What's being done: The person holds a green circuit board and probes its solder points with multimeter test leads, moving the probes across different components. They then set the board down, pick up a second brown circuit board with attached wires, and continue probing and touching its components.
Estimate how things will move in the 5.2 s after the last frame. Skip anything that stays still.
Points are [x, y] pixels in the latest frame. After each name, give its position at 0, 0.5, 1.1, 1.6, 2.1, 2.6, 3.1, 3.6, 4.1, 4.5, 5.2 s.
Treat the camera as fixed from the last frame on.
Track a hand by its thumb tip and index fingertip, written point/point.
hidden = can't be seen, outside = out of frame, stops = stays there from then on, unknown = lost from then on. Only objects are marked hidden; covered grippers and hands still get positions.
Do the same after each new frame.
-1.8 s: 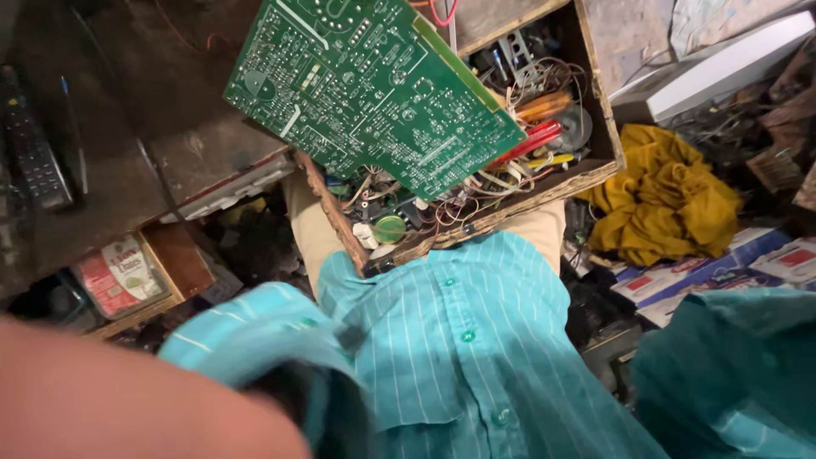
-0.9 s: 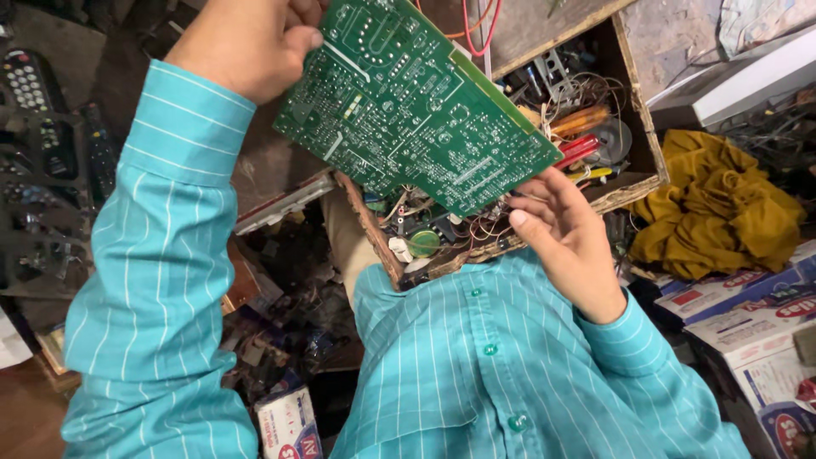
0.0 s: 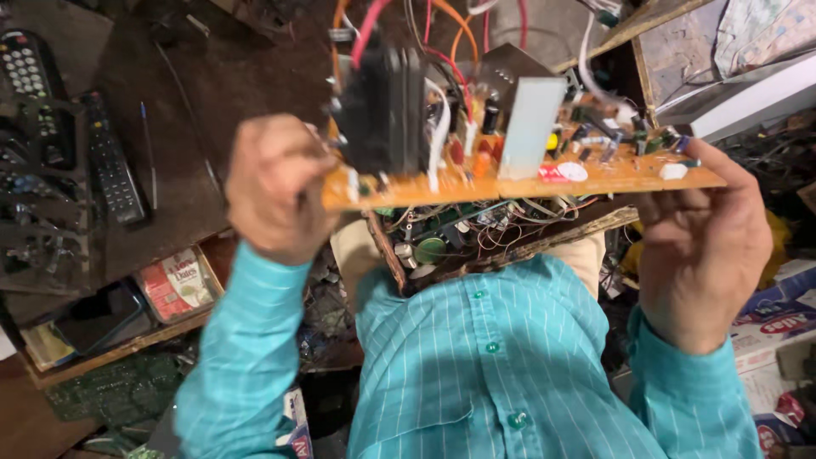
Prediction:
green and brown circuit board with attached wires: [491, 138] [474, 114] [485, 125] [475, 126] [473, 126] [463, 128] [461, 128] [467, 133] [477, 133] [471, 124] [474, 126]
left hand: [330, 155]/[320, 151] [375, 154]/[361, 155] [365, 111]/[351, 85] [401, 96]/[399, 77] [390, 95]/[386, 80] [385, 97]/[382, 78] [382, 95]/[382, 77] [376, 82]/[383, 81] [388, 61]/[380, 103] [373, 80]/[376, 91] [370, 85]/[378, 83]
right hand: [730, 204]/[696, 157] [615, 192]/[644, 140] [565, 217]/[607, 179] [578, 219]/[595, 196] outside outside [505, 291]/[509, 271] [567, 196]/[557, 183] [584, 196]/[563, 183] [581, 180]/[566, 169] [552, 188]/[558, 161]

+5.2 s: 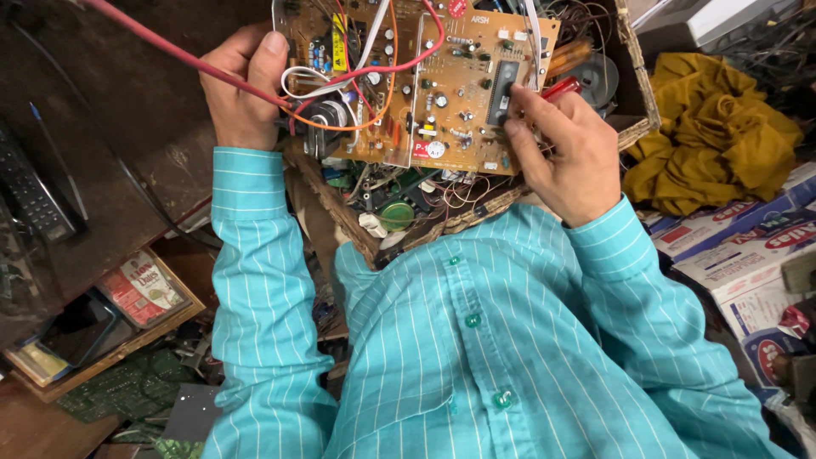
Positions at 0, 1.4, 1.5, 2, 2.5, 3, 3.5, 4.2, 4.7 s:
left hand: [275, 31]/[290, 28] [274, 12]/[286, 20] [275, 5]/[285, 7] [274, 9]/[286, 4] [273, 8]/[286, 17] [273, 14]/[284, 35] [278, 32]/[281, 48] [280, 9]/[289, 1] [282, 10]/[286, 13]
right hand: [515, 126]/[517, 91] [516, 133]/[529, 72] [510, 158]/[533, 72] [503, 152]/[541, 68] [512, 145]/[531, 58] [507, 139]/[531, 52] [509, 135]/[533, 54] [517, 131]/[539, 65] [484, 116]/[531, 56]

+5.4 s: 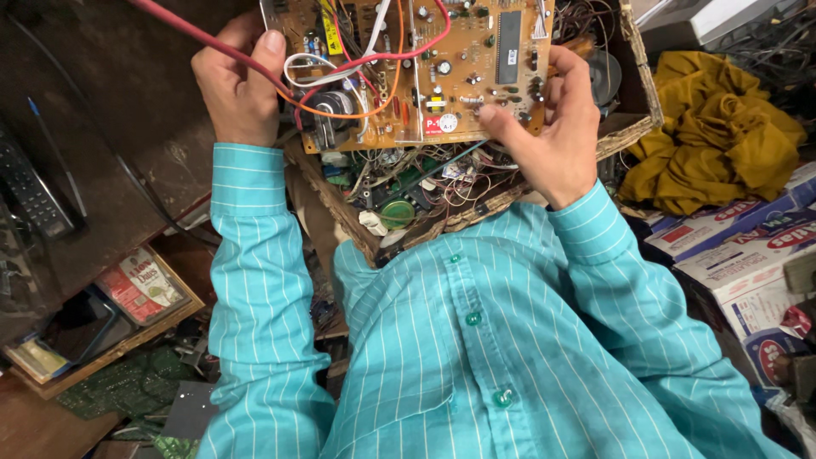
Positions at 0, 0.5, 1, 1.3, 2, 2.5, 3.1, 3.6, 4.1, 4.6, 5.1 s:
green and brown circuit board with attached wires: [405, 51] [404, 50] [404, 50] [405, 51] [406, 51] [405, 49] [408, 52] [406, 48] [407, 45] [409, 63] [399, 72]
left hand: [281, 3]/outside [279, 6]/outside [280, 6]/outside [278, 6]/outside [279, 10]/outside [279, 12]/[285, 3] [280, 13]/[287, 5] [281, 6]/[288, 19] [283, 14]/outside [285, 33]/[296, 5] [283, 33]/[293, 9]
right hand: [487, 108]/[535, 49] [488, 103]/[535, 51] [545, 81]/[596, 45] [473, 122]/[478, 112] [439, 118]/[453, 100] [440, 116]/[454, 104] [446, 118]/[457, 105] [450, 128]/[459, 102] [565, 84]/[563, 68] [533, 154]/[528, 139] [535, 60]/[543, 45]

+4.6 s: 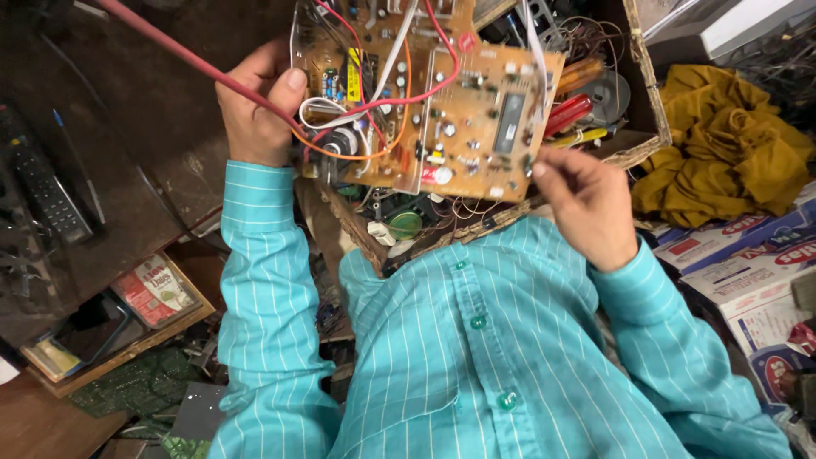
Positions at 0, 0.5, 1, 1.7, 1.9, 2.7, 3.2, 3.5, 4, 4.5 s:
green and brown circuit board with attached wires: [421, 84] [409, 93] [410, 97] [405, 95] [402, 98] [396, 111] [392, 108] stops
left hand: [304, 59]/[314, 30] [301, 57]/[310, 33] [300, 58]/[312, 39] [295, 54]/[302, 20] [202, 51]/[205, 32] [471, 170]/[471, 154] [475, 157]/[474, 138] [477, 154]/[476, 135] [472, 154]/[472, 142] [473, 153]/[470, 140]
right hand: [539, 172]/[535, 157] [543, 83]/[551, 69] [574, 62]/[574, 72] [559, 93]/[550, 71] [542, 106]/[538, 76] [519, 155]/[516, 134] [491, 149]/[501, 129] [494, 151]/[502, 130] [490, 154]/[497, 131] [493, 150]/[495, 131]

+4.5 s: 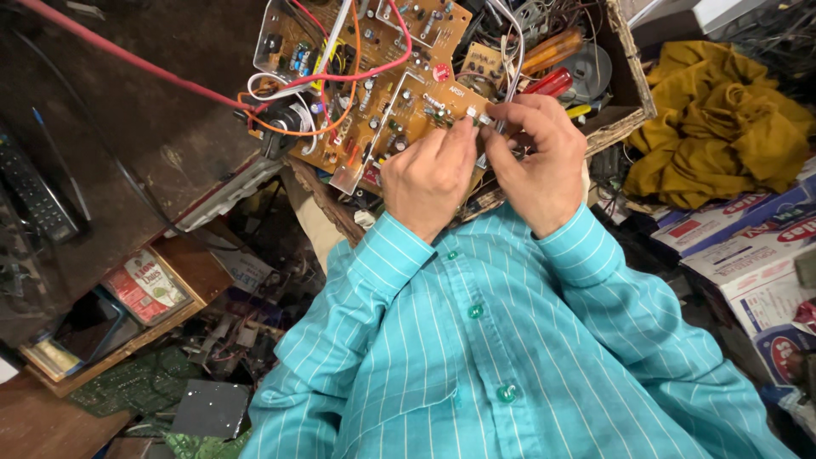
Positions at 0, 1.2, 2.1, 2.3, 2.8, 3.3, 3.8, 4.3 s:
left hand: [472, 133]/[468, 118] [433, 148]/[423, 114] [437, 154]/[428, 118] [437, 157]/[429, 123] [436, 158]/[430, 127] [436, 156]/[428, 117] [433, 166]/[419, 125] [423, 175]/[416, 159]
right hand: [492, 129]/[494, 108] [485, 133]/[477, 111] [458, 156]/[461, 122] [458, 157]/[458, 122] [460, 157]/[457, 123] [458, 156]/[472, 121] [481, 126]/[489, 99] [431, 129]/[444, 67]

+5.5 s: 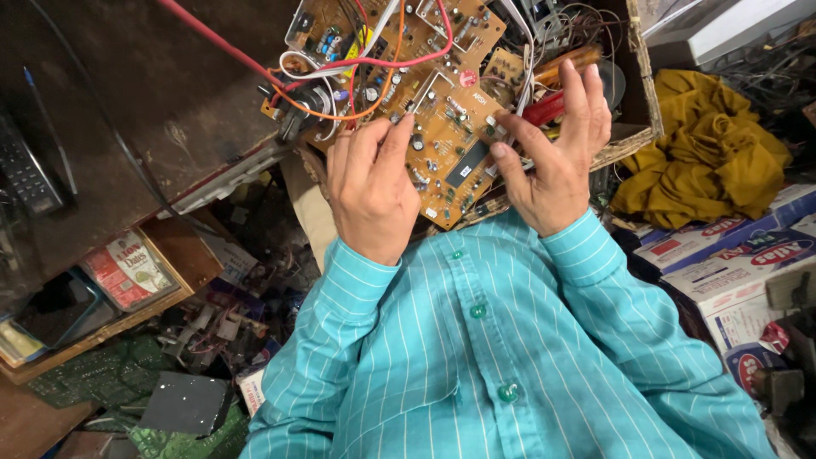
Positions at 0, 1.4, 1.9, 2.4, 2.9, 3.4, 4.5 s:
left hand: [394, 151]/[405, 115] [396, 152]/[409, 115] [398, 151]/[412, 116] [393, 154]/[408, 117] [165, 123]/[156, 118] outside outside/[302, 13]
right hand: [495, 146]/[502, 118] [446, 150]/[468, 73] [446, 146]/[466, 73] [518, 135]/[539, 80] [567, 163]/[578, 130] [529, 176]/[524, 145] [506, 187]/[499, 150]

